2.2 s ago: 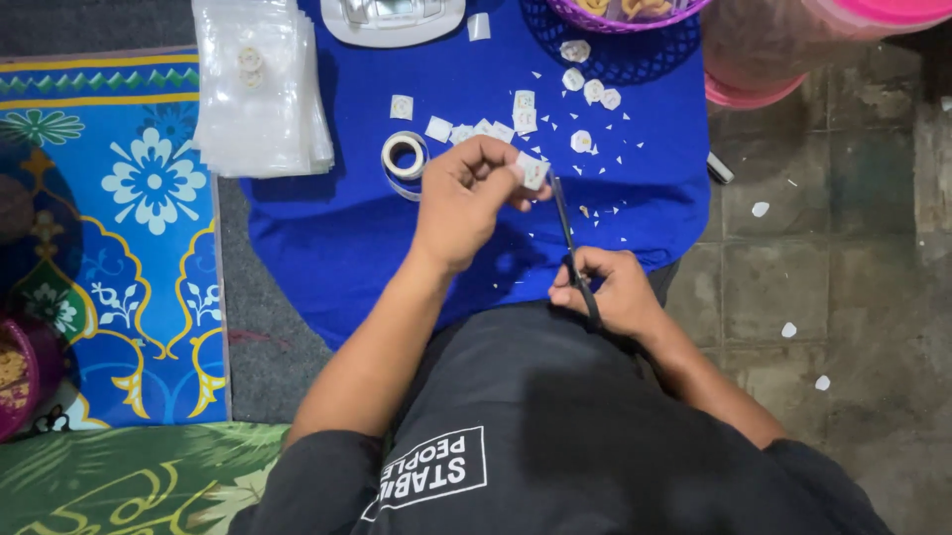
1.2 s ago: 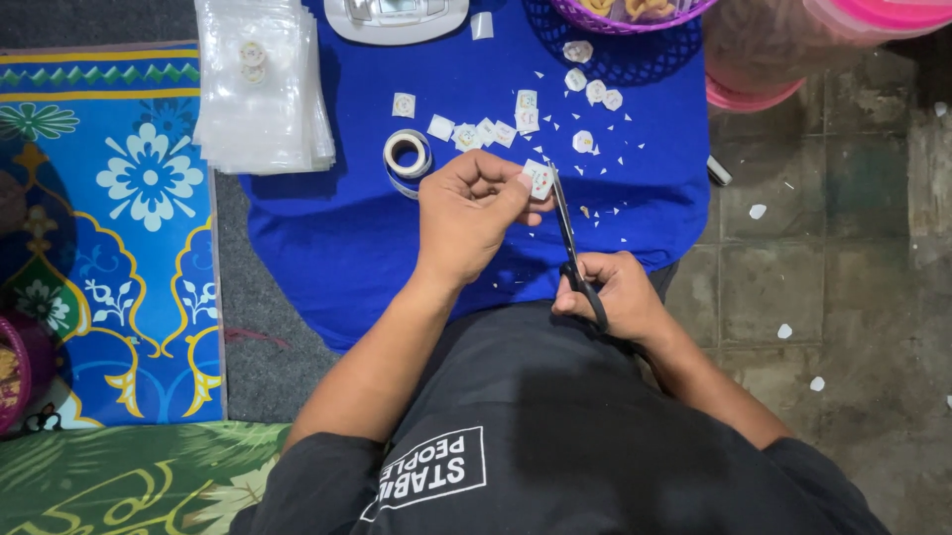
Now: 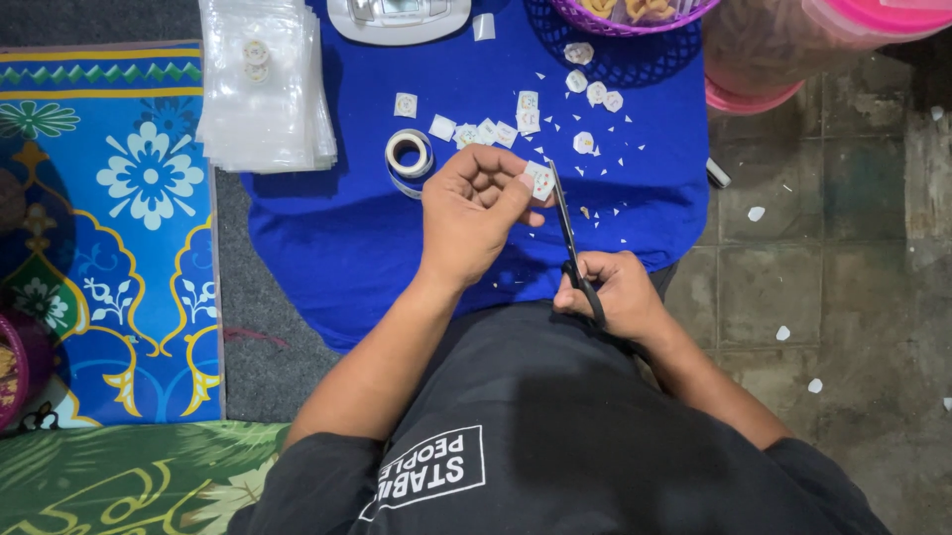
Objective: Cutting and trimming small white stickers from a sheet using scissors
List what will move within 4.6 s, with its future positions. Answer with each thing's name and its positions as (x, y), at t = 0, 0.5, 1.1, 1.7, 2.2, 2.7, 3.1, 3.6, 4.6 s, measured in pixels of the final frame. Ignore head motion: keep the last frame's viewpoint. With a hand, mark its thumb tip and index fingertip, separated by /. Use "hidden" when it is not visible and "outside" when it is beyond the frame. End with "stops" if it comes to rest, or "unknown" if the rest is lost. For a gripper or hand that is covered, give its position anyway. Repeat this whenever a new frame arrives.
small white sticker: (538, 181) (528, 177) (519, 195) (517, 171) (500, 166) (521, 164) (529, 170) stops
left hand: (527, 174)/(525, 167) (515, 170)/(526, 160) (501, 192)/(490, 146) (500, 169)/(510, 142) (498, 161)/(499, 152) (512, 162)/(498, 161) (526, 171)/(509, 172) (529, 173)/(509, 175) (523, 169)/(517, 146)

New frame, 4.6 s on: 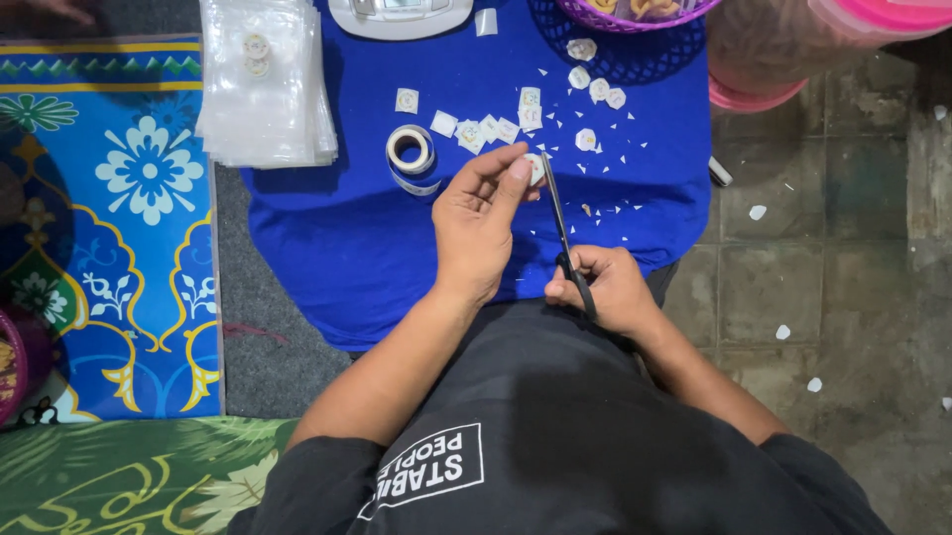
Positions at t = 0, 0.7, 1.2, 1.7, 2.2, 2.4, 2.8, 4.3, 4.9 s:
black-handled scissors: (564, 245) (561, 245) (562, 244) (560, 246) (562, 246) (562, 246) (609, 246) (596, 255) (592, 254)
small white sticker: (531, 168) (521, 154) (524, 160) (526, 162) (530, 163) (530, 164) (550, 130) (561, 107) (561, 107)
small white sticker: (507, 131) (507, 131) (507, 131) (507, 131) (507, 131) (507, 131) (507, 131) (507, 131) (523, 155)
left hand: (524, 167)/(518, 144) (517, 169)/(514, 167) (520, 176)/(516, 172) (523, 178)/(519, 174) (527, 179)/(520, 175) (528, 179)/(521, 175) (552, 146)/(533, 135) (486, 123)/(488, 121) (509, 132)/(518, 99)
right hand: (544, 291)/(560, 292) (541, 288)/(552, 288) (541, 290)/(550, 289) (540, 293)/(553, 292) (541, 292)/(556, 292) (542, 292)/(557, 294) (581, 262)/(600, 266) (569, 260)/(592, 265) (571, 263)/(595, 271)

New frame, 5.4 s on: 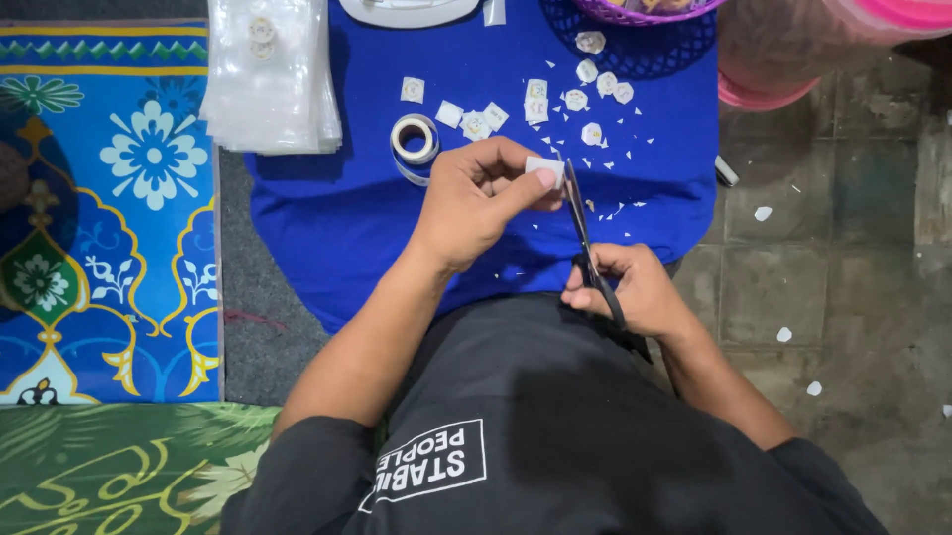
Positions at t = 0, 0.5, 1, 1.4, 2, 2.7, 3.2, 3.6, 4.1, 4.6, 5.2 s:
black-handled scissors: (586, 248) (576, 256) (583, 248) (583, 249) (579, 249) (582, 243) (570, 252) (559, 255) (559, 250) (570, 240) (554, 257)
small white sticker: (544, 172) (535, 184) (536, 172) (547, 170) (548, 172) (539, 177) (534, 169) (528, 169) (528, 174) (538, 184) (514, 170)
left hand: (551, 176)/(547, 170) (541, 188)/(534, 186) (551, 171)/(542, 156) (547, 176)/(539, 161) (547, 178)/(538, 169) (528, 175)/(519, 166) (526, 172)/(510, 171) (524, 172)/(508, 171) (529, 175)/(508, 152) (534, 183)/(523, 171) (514, 171)/(489, 161)
right hand: (562, 306)/(571, 290) (560, 315)/(576, 305) (558, 303)/(575, 299) (557, 305)/(564, 292) (555, 308)/(568, 299) (553, 299)/(568, 293) (542, 307)/(554, 296) (532, 304)/(543, 301) (535, 300)/(551, 300) (541, 290)/(554, 291) (530, 304)/(544, 301)

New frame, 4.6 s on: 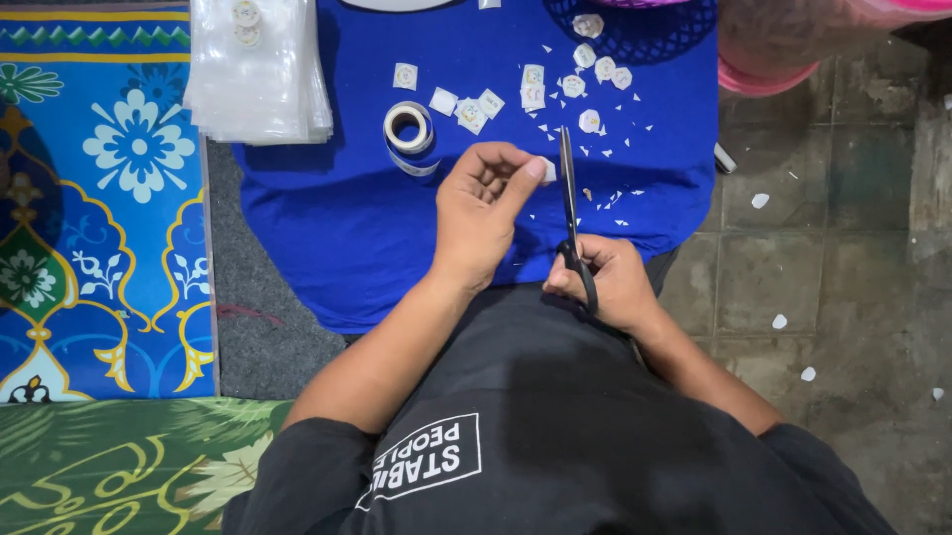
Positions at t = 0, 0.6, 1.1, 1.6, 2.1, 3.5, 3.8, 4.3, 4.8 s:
black-handled scissors: (573, 227) (556, 245) (555, 244) (553, 244) (554, 242) (627, 268) (626, 270) (626, 262) (624, 262)
small white sticker: (541, 169) (515, 154) (516, 162) (514, 164) (512, 164) (640, 39) (614, 46) stops
left hand: (538, 168)/(526, 156) (517, 155)/(490, 145) (522, 162)/(510, 143) (521, 164)/(512, 152) (511, 162)/(499, 152) (604, 39)/(590, 31) (536, 25)/(513, 19) (410, 24)/(402, 14) (383, 84)/(402, 52)
right hand: (542, 279)/(556, 280) (532, 293)/(546, 290) (532, 293)/(544, 290) (534, 290)/(548, 291) (533, 294)/(548, 292) (605, 256)/(622, 258) stops

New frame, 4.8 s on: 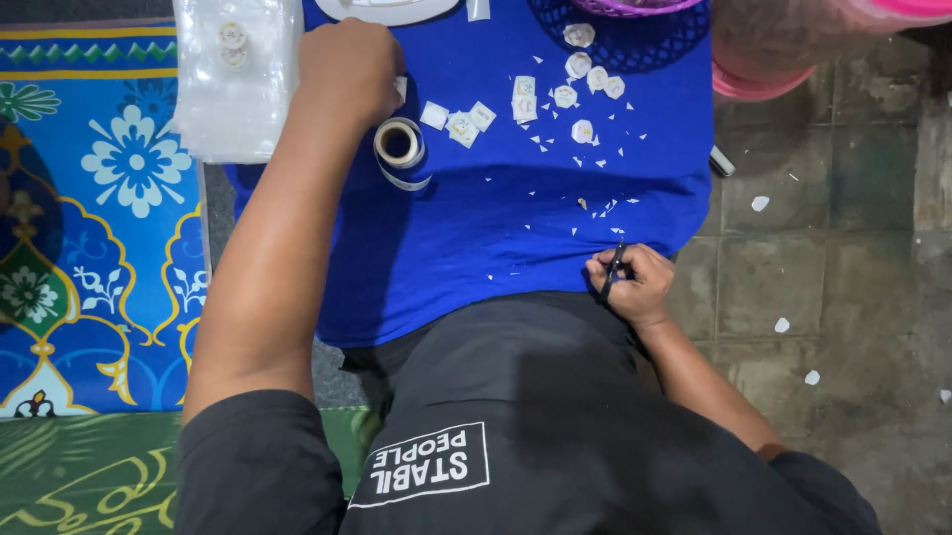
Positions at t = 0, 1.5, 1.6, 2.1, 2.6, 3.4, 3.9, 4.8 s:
black-handled scissors: (614, 266) (561, 259) (563, 260) (562, 259) (562, 260) (562, 252) stops
small white sticker: (397, 91) (522, 183) (523, 182) (524, 186) (523, 186) (519, 169) (502, 176) (512, 173)
left hand: (373, 94)/(391, 63) (510, 178)/(505, 165) (512, 180)/(506, 167) (518, 184)/(509, 168) (518, 184)/(510, 170) (520, 178)/(504, 159) (514, 182)/(508, 166) (516, 183)/(523, 184)
right hand: (590, 258)/(607, 261) (538, 318)/(545, 300) (537, 317)/(547, 301) (538, 317)/(554, 307) (538, 317)/(553, 306) (535, 306)/(552, 299) (536, 306)/(554, 298) (531, 308)/(543, 296)

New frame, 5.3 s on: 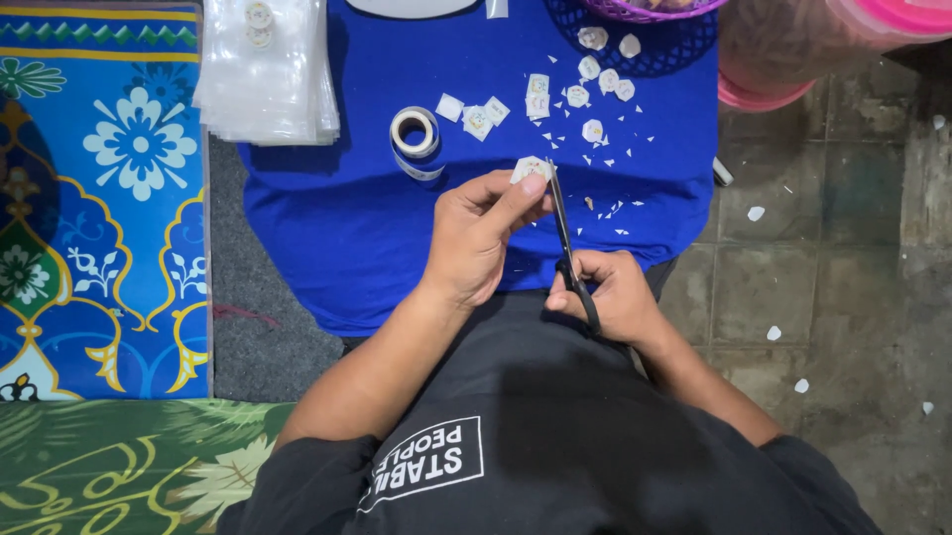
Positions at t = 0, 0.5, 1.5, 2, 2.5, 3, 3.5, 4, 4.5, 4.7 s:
black-handled scissors: (568, 253) (569, 251) (573, 241) (571, 249) (568, 251) (570, 245) (568, 245) (547, 257) (560, 247) (562, 249)
small white sticker: (531, 172) (532, 174) (502, 163) (529, 174) (540, 175) (527, 171) (520, 166) (509, 155) (525, 165) (528, 163)
left hand: (536, 184)/(537, 193) (543, 185)/(539, 187) (514, 162)/(505, 145) (534, 175)/(519, 162) (543, 176)/(529, 167) (536, 172)/(526, 145) (515, 162)/(506, 148) (500, 157)/(491, 151) (520, 171)/(506, 160) (523, 174)/(507, 165)

